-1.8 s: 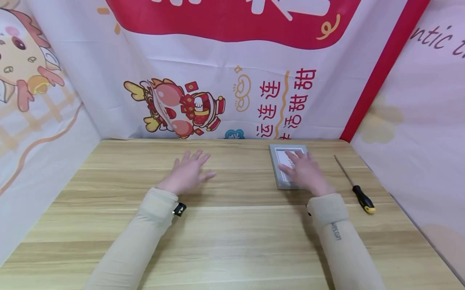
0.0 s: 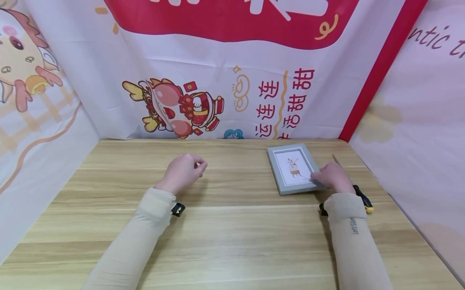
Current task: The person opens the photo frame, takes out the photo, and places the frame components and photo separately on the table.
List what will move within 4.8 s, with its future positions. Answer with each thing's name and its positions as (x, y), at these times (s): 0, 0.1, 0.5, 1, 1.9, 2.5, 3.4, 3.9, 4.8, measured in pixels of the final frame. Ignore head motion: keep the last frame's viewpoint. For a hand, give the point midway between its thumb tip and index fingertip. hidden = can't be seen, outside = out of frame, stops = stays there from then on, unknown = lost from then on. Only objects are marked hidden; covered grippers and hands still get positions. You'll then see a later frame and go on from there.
gray photo frame: (294, 168) (293, 166) (287, 158) (273, 152) (260, 172) (253, 171) (231, 184) (227, 190) (221, 191)
left hand: (204, 167) (203, 167) (201, 166) (193, 160) (185, 152) (183, 153) (170, 159) (167, 170) (181, 175)

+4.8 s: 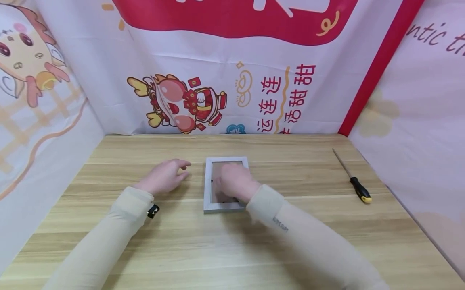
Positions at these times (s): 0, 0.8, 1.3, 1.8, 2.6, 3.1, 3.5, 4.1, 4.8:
gray photo frame: (226, 184) (228, 184) (229, 183) (231, 183) (238, 182) stops
screwdriver with black and yellow handle: (353, 179) (353, 179) (353, 179) (354, 179) (326, 144) (284, 156) (273, 169) (269, 173) (268, 173)
left hand: (187, 169) (206, 180) (208, 187) (212, 187) (218, 186) stops
right hand: (218, 180) (317, 160) (352, 176) (352, 183) (321, 146) (283, 157) (271, 170) (269, 175) (267, 173)

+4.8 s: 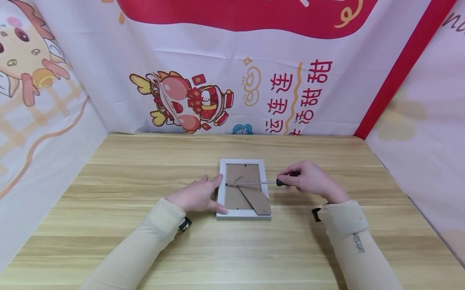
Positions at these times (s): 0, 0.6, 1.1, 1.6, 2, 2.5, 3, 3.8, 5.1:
screwdriver with black and yellow handle: (276, 182) (273, 180) (261, 167) (250, 165) (238, 166) (232, 166) (229, 165) (225, 165) (228, 156)
right hand: (274, 180) (270, 182) (258, 172) (248, 169) (238, 163) (230, 158) (226, 159) (222, 158) (221, 153)

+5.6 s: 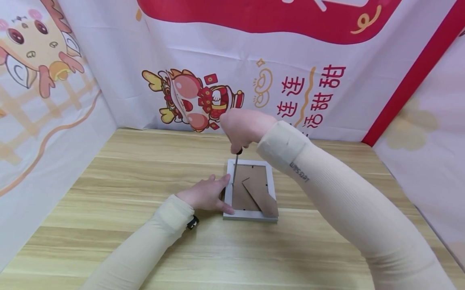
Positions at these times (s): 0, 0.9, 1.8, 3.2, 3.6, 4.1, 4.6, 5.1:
screwdriver with black and yellow handle: (238, 155) (234, 155) (235, 156) (236, 155) (241, 157) (278, 158) (309, 185) (290, 188)
right hand: (229, 151) (223, 148) (224, 149) (225, 149) (236, 153) (275, 162) (306, 184) (288, 188)

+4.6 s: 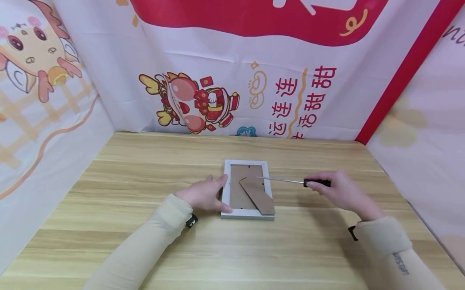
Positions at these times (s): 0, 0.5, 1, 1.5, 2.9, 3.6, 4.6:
screwdriver with black and yellow handle: (304, 182) (285, 186) (280, 182) (262, 168) (278, 177) (283, 190) (276, 189)
right hand: (301, 182) (283, 186) (277, 182) (259, 172) (275, 179) (278, 195) (276, 196)

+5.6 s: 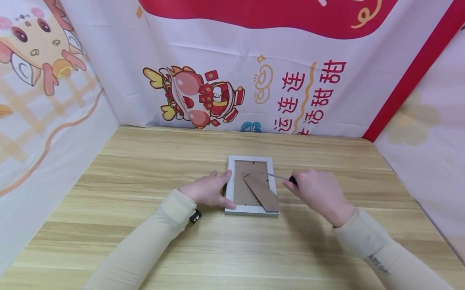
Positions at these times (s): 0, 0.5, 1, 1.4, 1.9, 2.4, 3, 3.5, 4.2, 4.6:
screwdriver with black and yellow handle: (290, 180) (301, 177) (305, 176) (327, 179) (336, 183) (337, 183) (324, 168) (313, 157) stops
right hand: (288, 187) (293, 183) (300, 182) (321, 184) (332, 187) (328, 183) (282, 162) (265, 163) (280, 178) (292, 196)

